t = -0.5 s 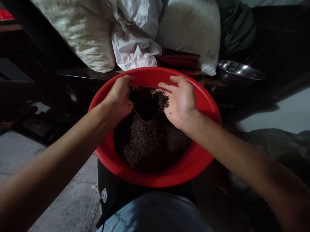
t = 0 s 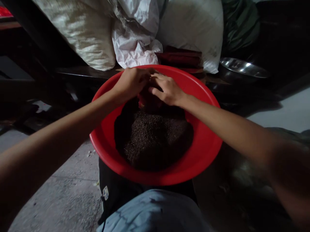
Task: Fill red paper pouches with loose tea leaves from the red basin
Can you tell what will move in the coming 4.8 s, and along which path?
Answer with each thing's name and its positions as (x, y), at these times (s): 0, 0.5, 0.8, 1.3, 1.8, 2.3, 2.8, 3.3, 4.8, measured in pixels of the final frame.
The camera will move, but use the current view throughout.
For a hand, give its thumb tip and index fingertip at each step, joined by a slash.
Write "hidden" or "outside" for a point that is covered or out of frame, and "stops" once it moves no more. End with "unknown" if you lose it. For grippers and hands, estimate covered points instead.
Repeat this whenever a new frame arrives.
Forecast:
red paper pouch: (148, 92) (150, 86) (152, 85) (151, 87) (152, 89) (154, 90) (152, 84) (154, 91) (150, 85)
loose dark tea leaves: (153, 137) (153, 137) (153, 137) (153, 137) (153, 137) (153, 137) (151, 135) (153, 72) (157, 70)
left hand: (144, 84)/(150, 79) (145, 142)/(153, 139) (162, 213)/(168, 212) (163, 212)/(163, 216) (148, 91)/(151, 80) (145, 86)/(146, 87) (141, 98)/(150, 98) (144, 93)/(150, 92) (143, 89)/(149, 86)
right hand: (147, 91)/(145, 85) (154, 90)/(148, 80) (155, 90)/(151, 87) (154, 92)/(151, 89) (156, 93)/(151, 89) (142, 138)/(137, 123) (149, 147)/(143, 137) (150, 83)/(144, 74) (146, 68)/(145, 70)

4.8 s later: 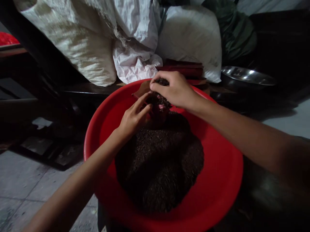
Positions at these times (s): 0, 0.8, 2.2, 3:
red paper pouch: (154, 106) (154, 121) (154, 132) (141, 136)
loose dark tea leaves: (161, 92) (161, 175) stops
left hand: (146, 110)/(153, 106) (141, 114)/(139, 111) (146, 122)/(144, 129) (128, 130)/(131, 138)
right hand: (148, 90)/(148, 91) (170, 118)/(174, 116) (158, 122)/(155, 122) (143, 127)/(142, 129)

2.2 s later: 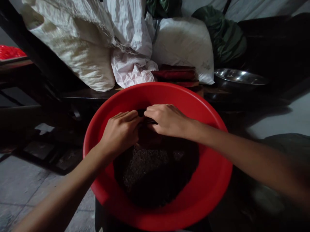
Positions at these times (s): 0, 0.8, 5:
red paper pouch: (147, 130) (135, 134) hidden
left hand: (138, 121)/(137, 128) (122, 128)/(125, 136) unknown
right hand: (150, 121)/(148, 121) (136, 126)/(136, 128) (229, 92)/(229, 90)

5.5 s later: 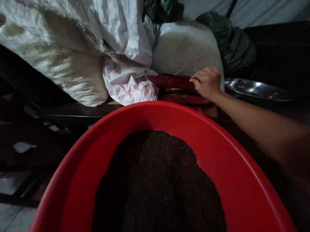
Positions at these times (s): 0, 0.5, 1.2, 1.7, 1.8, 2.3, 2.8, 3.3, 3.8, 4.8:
red paper pouch: (173, 82) (169, 92) (159, 166) (161, 198) (161, 210) outside (162, 227) outside (152, 226) outside
loose dark tea leaves: (157, 187) (157, 187) (157, 187) (157, 187) (157, 187) (157, 187) (195, 222) (180, 206) (147, 179) outside
right hand: (191, 81)/(192, 81) (207, 138)/(206, 139) (177, 160)/(172, 147) (169, 166)/(169, 152) (164, 178)/(164, 162) (156, 222)/(152, 194) outside unknown

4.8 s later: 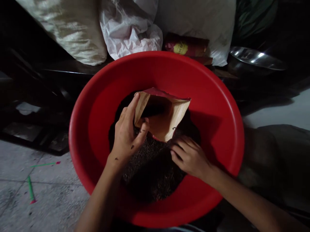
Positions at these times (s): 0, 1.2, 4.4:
red paper pouch: (161, 116) (159, 119) (157, 110)
loose dark tea leaves: (153, 164) (154, 167) (180, 150)
left hand: (151, 122)/(141, 94) (150, 125)/(140, 97) (139, 125)/(144, 122)
right hand: (173, 153)/(169, 150) (156, 174)/(150, 159) (175, 134)/(169, 140)

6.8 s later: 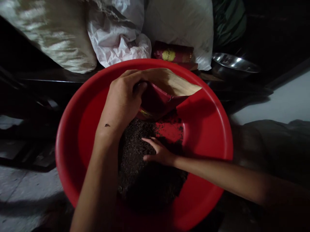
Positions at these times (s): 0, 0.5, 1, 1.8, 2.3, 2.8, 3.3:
red paper pouch: (162, 92) (166, 91) (159, 89) (148, 90) (144, 94) (149, 98) (152, 100)
loose dark tea leaves: (149, 166) (146, 166) (198, 112) (151, 165) (146, 164) (128, 128) (155, 78)
left hand: (148, 85)/(155, 82) (150, 85)/(158, 80) (154, 84)/(158, 87) (149, 175)/(144, 146) (145, 172)/(146, 153) (141, 137)/(136, 124) (154, 91)/(164, 75)
right hand: (141, 162)/(142, 139) (146, 181)/(139, 160) (190, 124)/(185, 93) (150, 57)/(146, 63) (156, 71)/(153, 74) (159, 80)/(156, 83) (161, 75)/(155, 76)

